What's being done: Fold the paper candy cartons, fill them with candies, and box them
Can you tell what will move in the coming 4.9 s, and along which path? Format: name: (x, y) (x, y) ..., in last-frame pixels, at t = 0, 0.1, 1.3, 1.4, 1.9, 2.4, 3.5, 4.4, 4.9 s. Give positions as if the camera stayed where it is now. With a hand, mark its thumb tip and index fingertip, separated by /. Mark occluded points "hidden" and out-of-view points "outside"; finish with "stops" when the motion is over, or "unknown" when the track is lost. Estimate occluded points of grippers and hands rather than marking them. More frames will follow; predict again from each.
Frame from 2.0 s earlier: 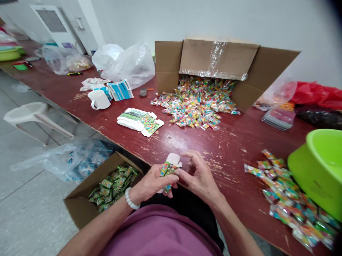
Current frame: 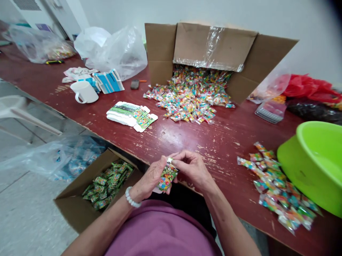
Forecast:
green printed candy carton: (167, 177) (167, 178) (158, 151) (160, 152) (169, 174) (167, 171) (165, 167) (167, 169) (169, 173)
colorful wrapped candy: hidden hidden (185, 144) (181, 150) (178, 158) (178, 156) hidden hidden hidden
colorful wrapped candy: hidden hidden hidden hidden hidden hidden hidden (197, 133) (182, 154)
left hand: (167, 157)/(179, 157) (167, 157)/(177, 156) (156, 146)/(150, 141) (157, 149)/(149, 145) (173, 182)/(175, 168) (168, 179)/(173, 165) (168, 172)/(170, 161) (169, 174)/(171, 164) (173, 180)/(175, 166)
right hand: (172, 162)/(175, 165) (173, 163)/(174, 166) (189, 142)/(189, 143) (186, 148)/(187, 149) (182, 154)/(183, 157) (185, 152)/(184, 156) (198, 125)/(196, 120) (205, 125)/(202, 129) (189, 147)/(188, 151)

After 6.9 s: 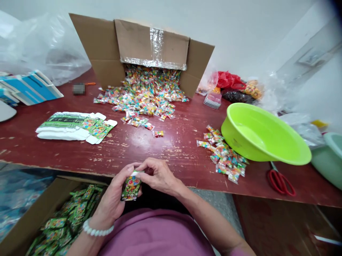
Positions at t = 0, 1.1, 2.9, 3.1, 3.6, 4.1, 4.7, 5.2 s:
green printed candy carton: (131, 186) (130, 186) (39, 234) stops
green printed candy carton: (101, 130) (101, 130) (101, 130) (101, 130) (104, 132) (111, 143) (119, 190) (120, 180)
left hand: (136, 170)/(139, 165) (133, 166)/(140, 172) (38, 194)/(12, 184) (88, 145)/(84, 136) (105, 140)/(96, 132) (112, 149)/(111, 147) (118, 213)/(138, 185) (134, 178)/(136, 179)
right hand: (136, 176)/(136, 174) (133, 172)/(129, 172) (127, 172)/(123, 167) (127, 172)/(123, 169) (128, 171)/(123, 170) (129, 164)/(130, 155) (117, 183)/(119, 165) (125, 172)/(129, 174)

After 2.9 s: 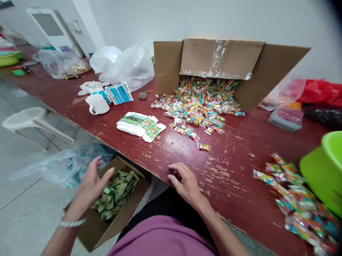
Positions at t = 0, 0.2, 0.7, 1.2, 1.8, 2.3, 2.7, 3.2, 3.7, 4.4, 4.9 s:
green printed candy carton: (153, 131) (153, 131) (156, 131) (161, 143) (171, 195) (171, 184) (177, 180) (173, 195) (171, 191) (172, 194) (172, 195)
left hand: (115, 168)/(104, 155) (146, 140)/(144, 132) (156, 138)/(151, 130) (162, 150)/(160, 147) (173, 221)/(186, 197) (184, 188)/(182, 189) (178, 183)/(172, 162) (177, 183)/(174, 174) (170, 169)/(182, 177) (174, 175)/(181, 170) (174, 176)/(181, 171)
right hand: (171, 176)/(169, 169) (171, 176)/(169, 171) (173, 174)/(169, 173) (175, 169)/(176, 160) (173, 188)/(172, 169) (178, 179)/(178, 181) (183, 173)/(186, 164) (181, 178)/(180, 176) (178, 177)/(179, 178) (179, 182)/(180, 185) (179, 184)/(181, 189)

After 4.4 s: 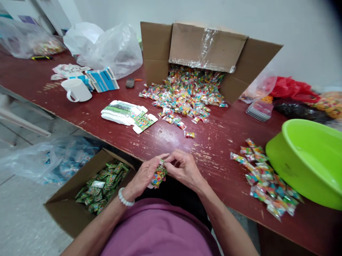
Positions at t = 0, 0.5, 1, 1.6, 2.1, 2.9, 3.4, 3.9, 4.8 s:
green printed candy carton: (158, 175) (159, 176) (156, 169) (150, 157) (161, 177) (158, 173) (157, 174) (153, 172) hidden
colorful wrapped candy: (189, 134) (189, 134) (188, 134) (170, 160) (168, 162) hidden hidden hidden hidden
left hand: (161, 158)/(168, 155) (161, 159)/(168, 156) (162, 163)/(161, 157) (149, 152)/(142, 146) (166, 176)/(168, 168) (163, 159)/(166, 160) (155, 152)/(169, 155) (156, 155)/(162, 152) (106, 137)/(104, 129)
right hand: (166, 164)/(166, 167) (165, 165)/(166, 170) (190, 133)/(190, 130) (172, 161)/(170, 158) (170, 156)/(169, 159) (164, 160)/(163, 160) (161, 162)/(163, 163) (149, 191)/(153, 160) (162, 156)/(161, 152)

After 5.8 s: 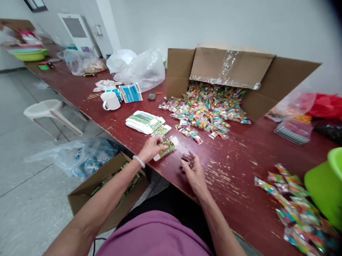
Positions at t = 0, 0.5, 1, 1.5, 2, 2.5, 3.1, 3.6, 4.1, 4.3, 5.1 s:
green printed candy carton: (166, 147) (171, 195) (173, 188) (172, 191) (170, 196) (169, 197) (179, 178) (179, 186) stops
left hand: (167, 148)/(164, 146) (176, 201)/(184, 202) (176, 194)/(184, 195) (177, 193)/(182, 203) (177, 196)/(181, 206) (179, 204)/(179, 203) (181, 180)/(175, 165) (180, 181)/(178, 172) (178, 170)/(185, 173) (175, 165)/(187, 172) (178, 171)/(186, 169)
right hand: (183, 160)/(187, 152) (180, 171)/(176, 167) (183, 180)/(182, 171) (181, 183)/(179, 180) (180, 187)/(182, 190) (179, 187)/(183, 189) (187, 170)/(186, 171) (187, 171)/(185, 173) (186, 173)/(183, 173) (184, 174)/(184, 176) (183, 174)/(185, 177)

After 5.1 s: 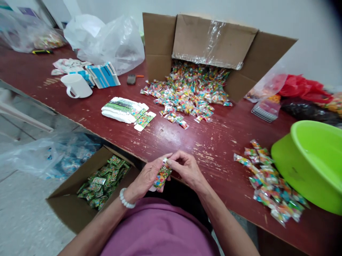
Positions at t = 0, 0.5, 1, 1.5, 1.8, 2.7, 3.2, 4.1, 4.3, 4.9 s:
green printed candy carton: (161, 176) (159, 174) (151, 193) (140, 177) (150, 178) (147, 176) (147, 178) (149, 179) (148, 178) (114, 178)
colorful wrapped candy: (183, 124) (183, 124) (183, 124) (151, 168) hidden hidden hidden hidden hidden hidden
left hand: (163, 159)/(172, 156) (159, 153)/(169, 152) (154, 186)/(155, 177) (142, 180)/(144, 174) (156, 182)/(160, 171) (149, 162)/(156, 160) (149, 160)/(157, 155) (151, 157)/(162, 156) (151, 159)/(159, 154) (118, 167)/(117, 159)
right hand: (167, 162)/(171, 165) (167, 160)/(161, 162) (183, 126)/(184, 125) (161, 163)/(156, 164) (159, 166)/(157, 154) (157, 165)/(157, 157) (154, 164)/(156, 166) (153, 167)/(154, 170) (149, 178)/(149, 166) (130, 191)/(139, 150)

